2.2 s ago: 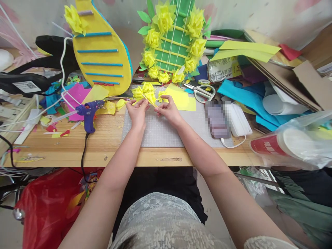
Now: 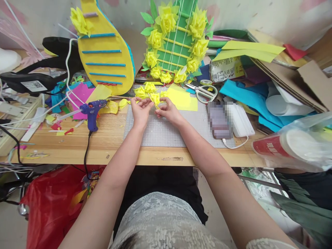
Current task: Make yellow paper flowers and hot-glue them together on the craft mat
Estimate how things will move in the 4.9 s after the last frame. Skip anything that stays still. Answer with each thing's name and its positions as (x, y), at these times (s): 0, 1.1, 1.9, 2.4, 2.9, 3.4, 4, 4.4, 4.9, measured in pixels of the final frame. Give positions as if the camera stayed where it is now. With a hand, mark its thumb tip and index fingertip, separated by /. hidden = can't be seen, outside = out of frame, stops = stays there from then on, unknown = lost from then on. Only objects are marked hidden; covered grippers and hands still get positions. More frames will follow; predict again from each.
yellow paper flower: (155, 100) (152, 102) (151, 102) (148, 102) (156, 107) (162, 99) (165, 96) stops
thin wooden stick: (157, 107) (156, 107) (157, 106) (168, 92) (166, 91) (169, 90) stops
left hand: (153, 103)/(139, 100) (151, 97)/(146, 100) (148, 101)/(149, 100) (145, 99)/(146, 99) (155, 104)/(148, 100) (160, 107)/(153, 100) stops
right hand: (153, 111)/(160, 102) (157, 111)/(160, 94) (163, 109)/(160, 101) (169, 101)/(168, 102) (163, 95)/(166, 101) (167, 97)/(168, 99) stops

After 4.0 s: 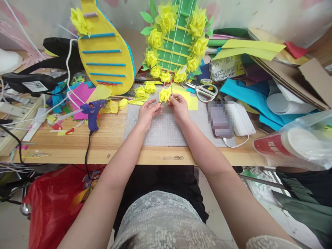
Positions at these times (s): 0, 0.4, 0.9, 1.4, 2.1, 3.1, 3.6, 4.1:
yellow paper flower: (164, 95) (164, 95) (164, 96) (163, 96) (163, 96) (160, 96) (148, 91) (153, 93)
thin wooden stick: (171, 89) (170, 88) (169, 89) (168, 89) (167, 88) (166, 90) (150, 102) (155, 101)
left hand: (160, 104)/(156, 101) (160, 105)/(155, 100) (159, 105)/(154, 100) (161, 106)/(155, 101) (160, 105)/(153, 100) (156, 102)/(150, 97) (146, 99)/(138, 96) (154, 102)/(143, 90)
right hand: (169, 96)/(170, 97) (169, 96)/(170, 97) (168, 96)/(169, 98) (167, 96)/(168, 98) (167, 96)/(168, 97) (164, 96)/(165, 99) (157, 108)/(154, 105) (161, 100)/(163, 104)

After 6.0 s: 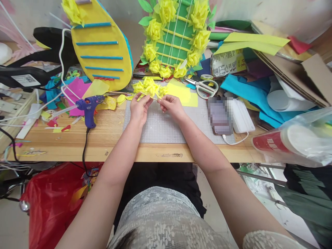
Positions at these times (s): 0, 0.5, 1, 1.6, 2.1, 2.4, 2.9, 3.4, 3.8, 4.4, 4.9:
left hand: (149, 96)/(141, 93) (146, 95)/(136, 96) (147, 94)/(140, 95) (146, 95)/(136, 97) (148, 95)/(137, 96) (147, 96)/(134, 98) (149, 97)/(137, 98) (150, 100)/(138, 96) (151, 99)/(138, 96) (148, 97)/(137, 98) (142, 93)/(133, 97)

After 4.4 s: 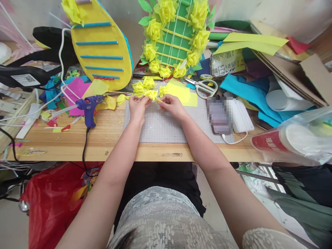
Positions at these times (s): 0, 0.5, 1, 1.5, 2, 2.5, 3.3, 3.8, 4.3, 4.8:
yellow paper flower: (151, 95) (146, 91) (151, 97) (152, 96) (161, 90) (159, 91) (159, 88) (158, 91) (158, 95) (157, 96)
thin wooden stick: (158, 99) (155, 98) (157, 87) (159, 85) (170, 78) (167, 79) (166, 80) (164, 81) (163, 84) (161, 84)
left hand: (148, 96)/(137, 98) (142, 93)/(133, 97) (146, 96)/(144, 96) (146, 96)/(146, 95) (151, 95)/(154, 97) (150, 94)/(153, 96) (152, 98)/(155, 96) (153, 97)/(155, 97) (155, 100)/(156, 99) (153, 96)/(142, 93)
right hand: (154, 102)/(161, 103) (158, 103)/(162, 102) (162, 92)/(165, 97) (163, 89)/(165, 95) (173, 84)/(173, 90) (172, 85)/(171, 91) (171, 86)/(172, 93) (170, 88)/(172, 94) (169, 89)/(172, 95) (167, 88)/(169, 94)

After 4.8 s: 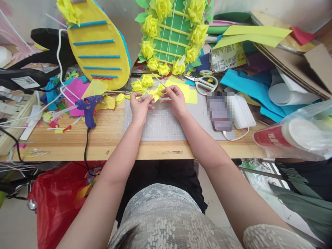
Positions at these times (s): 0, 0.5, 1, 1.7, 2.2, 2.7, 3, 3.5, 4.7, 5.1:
thin wooden stick: (160, 82) (164, 84) (153, 91) (155, 92) (155, 92) (154, 91) (155, 92) (155, 91) (166, 77) (163, 77)
left hand: (152, 95)/(141, 92) (153, 94)/(145, 94) (154, 94)/(147, 95) (157, 100)/(149, 94) (156, 100)/(150, 92) (153, 101)/(149, 91) (154, 100)/(150, 91) (151, 93)/(144, 91) (153, 94)/(145, 91) (156, 95)/(151, 93)
right hand: (166, 85)/(168, 92) (166, 88)/(165, 86) (154, 101)/(154, 94) (159, 99)/(158, 93) (158, 97)/(157, 92) (158, 98)/(156, 93) (159, 98)/(157, 92) (160, 97)/(157, 94) (169, 86)/(168, 81) (166, 88)/(167, 81)

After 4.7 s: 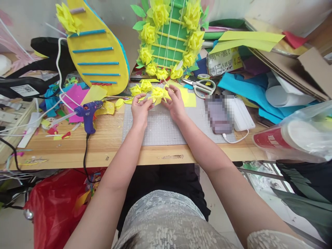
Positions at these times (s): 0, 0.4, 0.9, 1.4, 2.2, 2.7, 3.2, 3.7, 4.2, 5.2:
yellow paper flower: (158, 95) (160, 97) (159, 96) (150, 90) (150, 89) (146, 90) stops
thin wooden stick: (164, 82) (162, 82) (165, 82) (154, 97) (154, 100) (151, 101) (151, 100) (149, 102) (152, 101) (152, 101)
left hand: (152, 99)/(144, 95) (155, 99)/(150, 97) (155, 101)/(151, 96) (149, 99)/(142, 90) (148, 97)/(140, 93) (144, 97)/(136, 100) (144, 95)/(138, 96) (141, 96)/(134, 98) (144, 96)/(139, 98) (144, 97)/(135, 100)
right hand: (168, 90)/(167, 85) (166, 93)/(166, 85) (172, 89)/(168, 86) (160, 95)/(163, 99) (155, 95)/(159, 105) (152, 103)/(157, 103) (152, 101)/(158, 108) (149, 104)/(154, 105) (153, 102)/(156, 108) (155, 102)/(157, 105)

